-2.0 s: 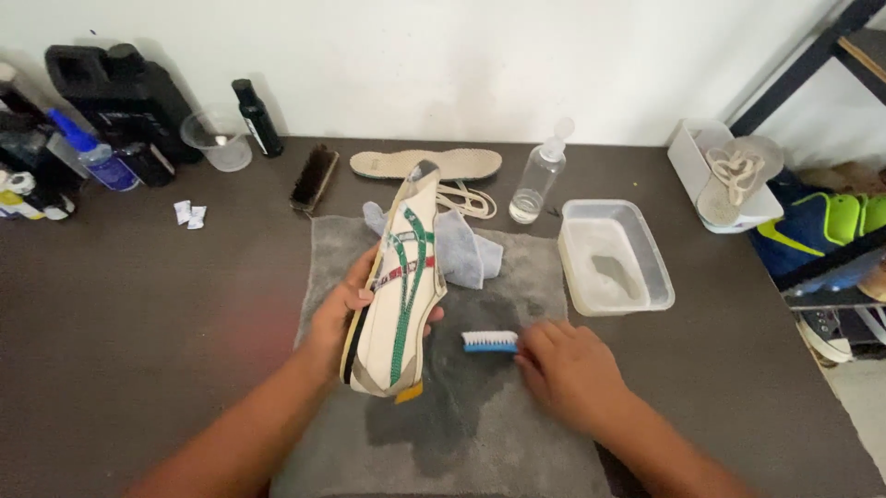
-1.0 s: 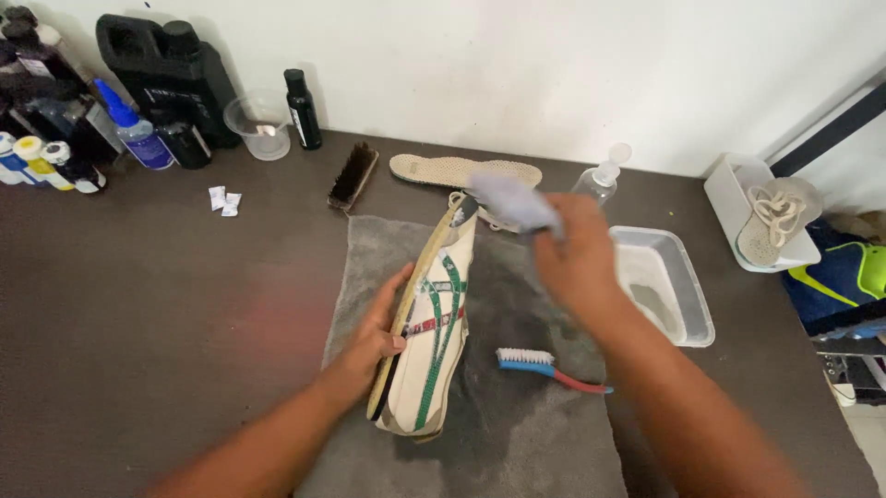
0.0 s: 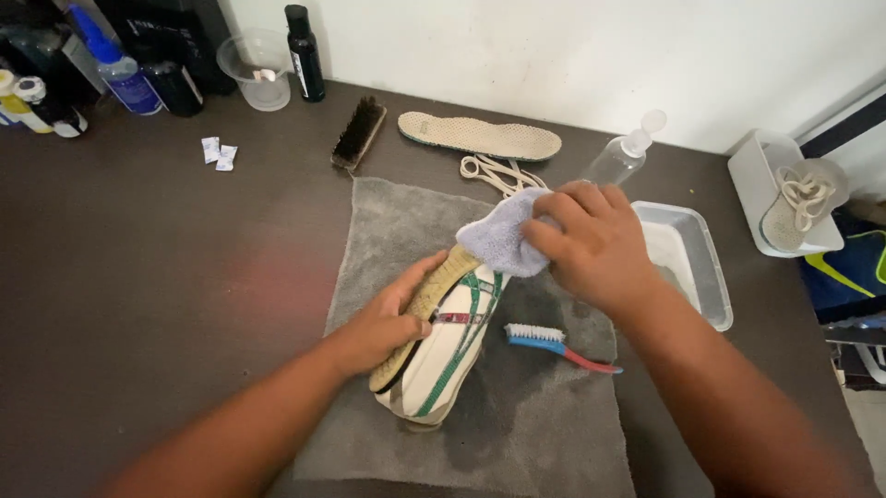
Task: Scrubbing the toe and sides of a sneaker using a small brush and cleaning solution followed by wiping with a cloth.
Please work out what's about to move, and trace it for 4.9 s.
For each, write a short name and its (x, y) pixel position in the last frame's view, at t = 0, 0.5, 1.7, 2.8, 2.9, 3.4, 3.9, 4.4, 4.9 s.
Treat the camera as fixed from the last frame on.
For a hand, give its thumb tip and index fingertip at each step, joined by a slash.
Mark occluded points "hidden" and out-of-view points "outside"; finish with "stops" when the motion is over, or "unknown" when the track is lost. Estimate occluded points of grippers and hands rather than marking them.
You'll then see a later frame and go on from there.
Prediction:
white sneaker with green and red stripes: (446, 329) (439, 351) (447, 322) (451, 320) (450, 318) (437, 305) (441, 345) (482, 280) (522, 248)
light blue cloth: (509, 235) (447, 280) (530, 215) (547, 190) (547, 194) (516, 222) (507, 245) stops
left hand: (425, 339)/(443, 262) (429, 332)/(453, 262) (433, 332)/(441, 259) (423, 346)/(446, 261) (421, 344)/(450, 259) (398, 361)/(448, 255) (389, 337)/(471, 313) (388, 383)/(505, 297) (482, 269)/(556, 235)
right hand: (550, 229)/(528, 228) (445, 346)/(415, 303) (536, 261)/(520, 239) (575, 218)/(569, 183) (570, 217)/(569, 191) (517, 244)/(520, 207) (561, 307)/(591, 233) (597, 363)/(587, 327) (548, 392)/(542, 373)

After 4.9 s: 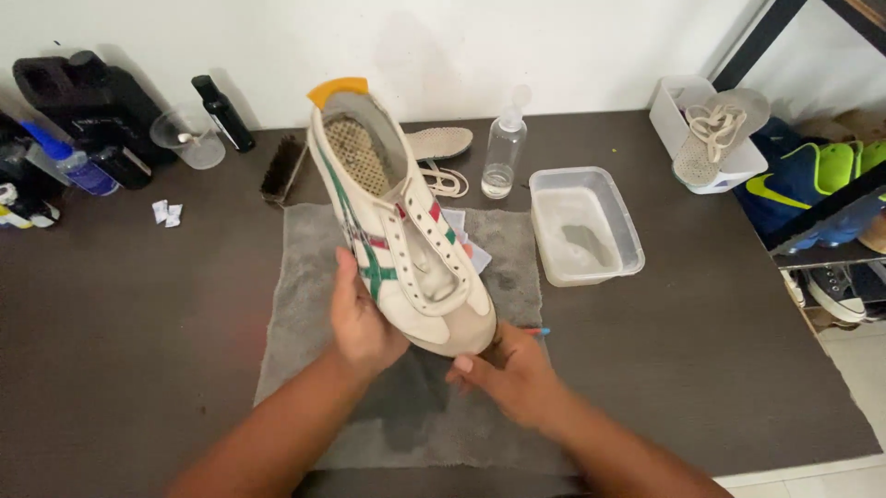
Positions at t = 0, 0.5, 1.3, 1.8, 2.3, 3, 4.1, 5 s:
white sneaker with green and red stripes: (401, 228) (395, 247) (410, 271) (440, 303) (435, 297) (436, 298) (434, 294) (432, 292)
small blue and red brush: (533, 332) (492, 317) (524, 377) (519, 366) (497, 391) (485, 408) (470, 439) (471, 428)
left hand: (344, 249)/(418, 210) (353, 237)/(411, 232) (394, 263)/(419, 262) (442, 314)/(447, 288) (441, 303)/(438, 282) (441, 299)/(442, 287) (432, 301)/(432, 274) (437, 297)/(422, 265)
right hand: (459, 361)/(463, 346) (503, 345)/(497, 316) (500, 353)/(533, 363) (502, 330)/(530, 339) (488, 342)/(510, 350) (479, 343)/(490, 355) (459, 369)/(478, 371) (469, 339)/(479, 357)

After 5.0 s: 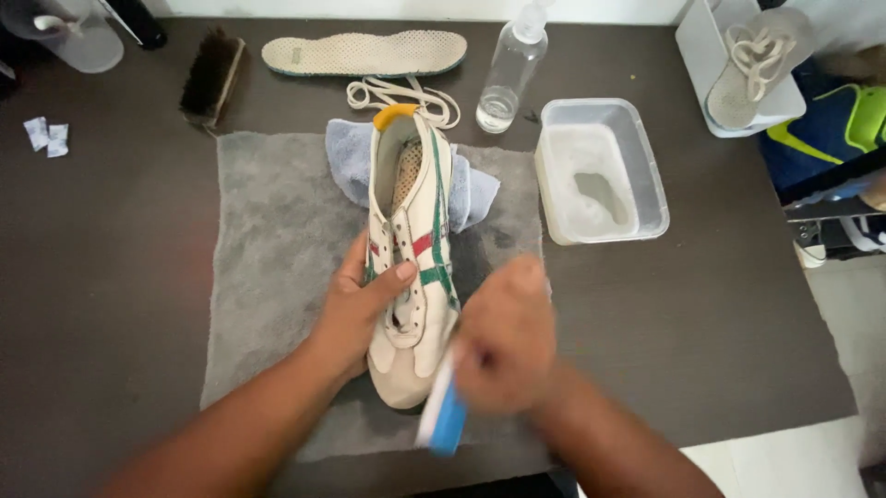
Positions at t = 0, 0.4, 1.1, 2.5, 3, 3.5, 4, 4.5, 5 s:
small blue and red brush: (454, 387) (444, 408) (446, 406) (481, 330) (453, 394) (460, 359) (482, 325) (452, 383) (463, 349)
right hand: (463, 330)/(474, 345) (436, 378)/(461, 378) (452, 376)/(466, 377) (484, 287)/(497, 308) (446, 361)/(468, 368) (466, 315)/(476, 336) (487, 280)/(499, 307) (455, 344)/(469, 352) (474, 305)/(483, 324)

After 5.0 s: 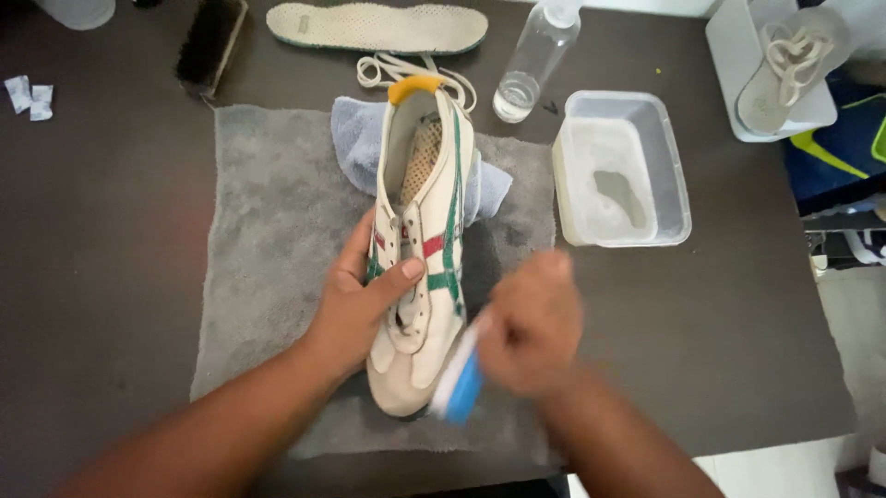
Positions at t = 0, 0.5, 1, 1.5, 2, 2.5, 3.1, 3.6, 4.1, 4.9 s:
white sneaker with green and red stripes: (419, 246) (416, 242) (414, 243) (407, 239) (405, 235) (411, 234) (413, 238) (393, 227) (377, 212) (368, 207)
small blue and red brush: (472, 354) (490, 331) (455, 388) (459, 370) (482, 330) (453, 390) (454, 384) (572, 311) (660, 210) (630, 198)
left hand: (424, 263)/(393, 201) (421, 261)/(388, 200) (426, 259)/(388, 194) (422, 257)/(383, 198) (417, 255)/(378, 196) (415, 254)/(379, 197) (419, 255)/(385, 191) (377, 232)/(384, 195) (340, 221)/(370, 188) (348, 200)/(360, 169)
right hand: (486, 309)/(493, 328) (502, 293)/(511, 314) (459, 345)/(474, 357) (467, 317)/(480, 337) (495, 287)/(506, 311) (452, 346)/(469, 358) (459, 339)/(475, 358) (565, 255)/(535, 307) (641, 240)/(687, 206) (643, 217)/(647, 196)

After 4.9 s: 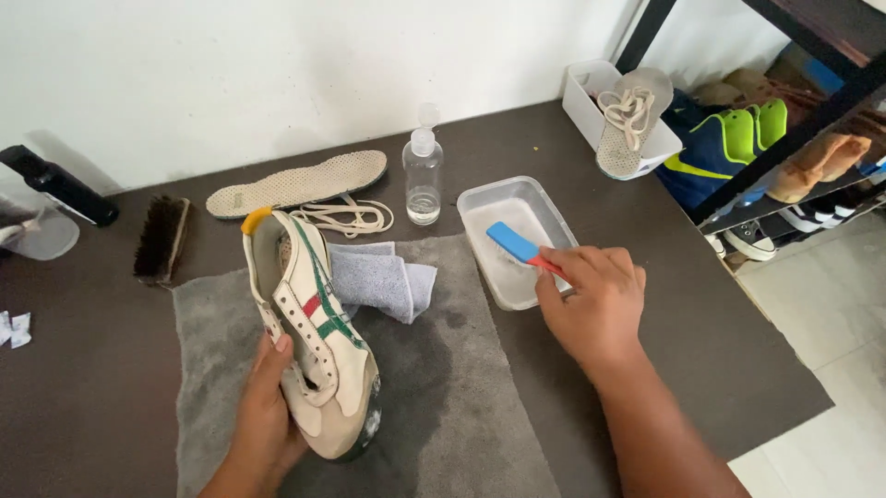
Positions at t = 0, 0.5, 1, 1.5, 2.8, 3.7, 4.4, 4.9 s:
white sneaker with green and red stripes: (312, 333) (319, 326) (321, 327) (321, 326) (327, 325) stops
left hand: (288, 335)/(300, 302) (295, 329)/(304, 299) (295, 331)/(299, 301) (296, 331)/(283, 310) (309, 334)/(308, 299) stops

